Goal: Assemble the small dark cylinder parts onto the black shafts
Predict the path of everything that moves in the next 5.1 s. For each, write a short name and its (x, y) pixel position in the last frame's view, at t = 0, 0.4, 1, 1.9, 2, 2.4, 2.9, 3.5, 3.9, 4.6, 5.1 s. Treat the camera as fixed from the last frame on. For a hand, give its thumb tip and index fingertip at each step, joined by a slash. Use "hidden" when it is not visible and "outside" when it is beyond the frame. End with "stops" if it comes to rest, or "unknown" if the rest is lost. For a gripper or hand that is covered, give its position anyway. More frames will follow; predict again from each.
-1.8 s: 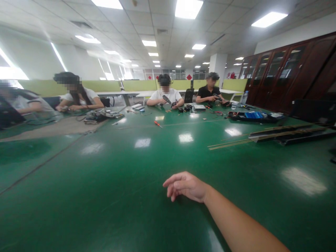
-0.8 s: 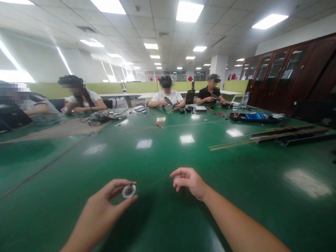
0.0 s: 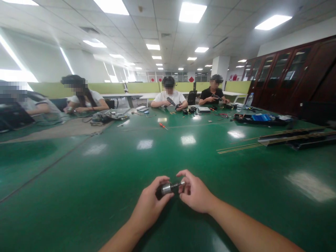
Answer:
left hand: (170, 194)/(170, 182) (172, 195)/(171, 187) (172, 196)/(172, 189) (172, 195)/(172, 188) (172, 196)/(172, 188) (171, 195)/(172, 188) (171, 195)/(171, 188) (170, 195)/(170, 187) (171, 194)/(170, 187) (169, 192)/(169, 185) (169, 191)/(168, 183)
right hand: (183, 197)/(176, 179) (180, 197)/(175, 188) (176, 194)/(175, 192) (177, 193)/(176, 192) (177, 193)/(176, 192) (177, 194)/(176, 192) (176, 192)/(176, 191) stops

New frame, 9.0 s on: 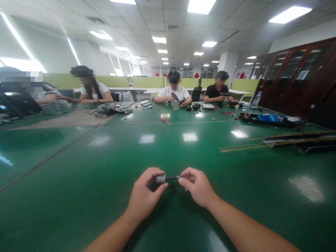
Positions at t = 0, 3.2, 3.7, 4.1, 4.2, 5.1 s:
right hand: (179, 181)/(181, 181) (169, 208)/(165, 207) (168, 210)/(165, 207) (173, 188)/(172, 183) (180, 181)/(178, 174) (180, 193)/(176, 186)

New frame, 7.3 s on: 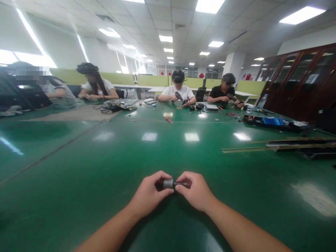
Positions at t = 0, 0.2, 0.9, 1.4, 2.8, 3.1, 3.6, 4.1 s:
gray metal cylinder sleeve: (168, 183) (168, 183) (167, 182) (167, 183) (166, 180) (165, 179) (165, 177) (164, 176)
black shaft: (178, 183) (178, 183) (178, 182) (178, 182) (177, 179) (176, 179) (176, 177) (175, 176)
left hand: (171, 189)/(171, 182) (171, 189)/(171, 181) (171, 189)/(170, 181) (171, 188)/(170, 181) (171, 185)/(169, 176) (170, 184)/(169, 176) stops

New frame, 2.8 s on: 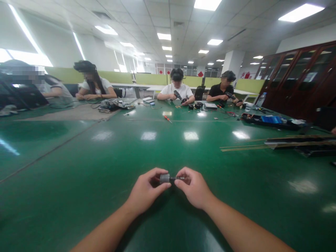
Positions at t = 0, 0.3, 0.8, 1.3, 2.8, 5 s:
gray metal cylinder sleeve: (165, 178) (164, 178) (163, 176) (162, 175) (159, 173) hidden
black shaft: (175, 178) (175, 178) (174, 176) (174, 175) (172, 174) (168, 227)
left hand: (169, 184)/(167, 175) (169, 183)/(167, 175) (168, 181)/(166, 174) (168, 181)/(166, 173) (165, 178)/(162, 171) (157, 234)/(165, 206)
right hand: (177, 182)/(177, 181) (178, 182)/(177, 180) (177, 180)/(178, 180) (177, 179)/(178, 179) (178, 177)/(179, 177) (171, 234)/(165, 224)

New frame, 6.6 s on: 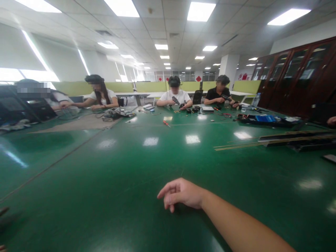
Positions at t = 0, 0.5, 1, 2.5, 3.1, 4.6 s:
right hand: (164, 204)/(159, 200) (164, 203)/(159, 200) (173, 183)/(170, 174) (169, 188)/(167, 183) stops

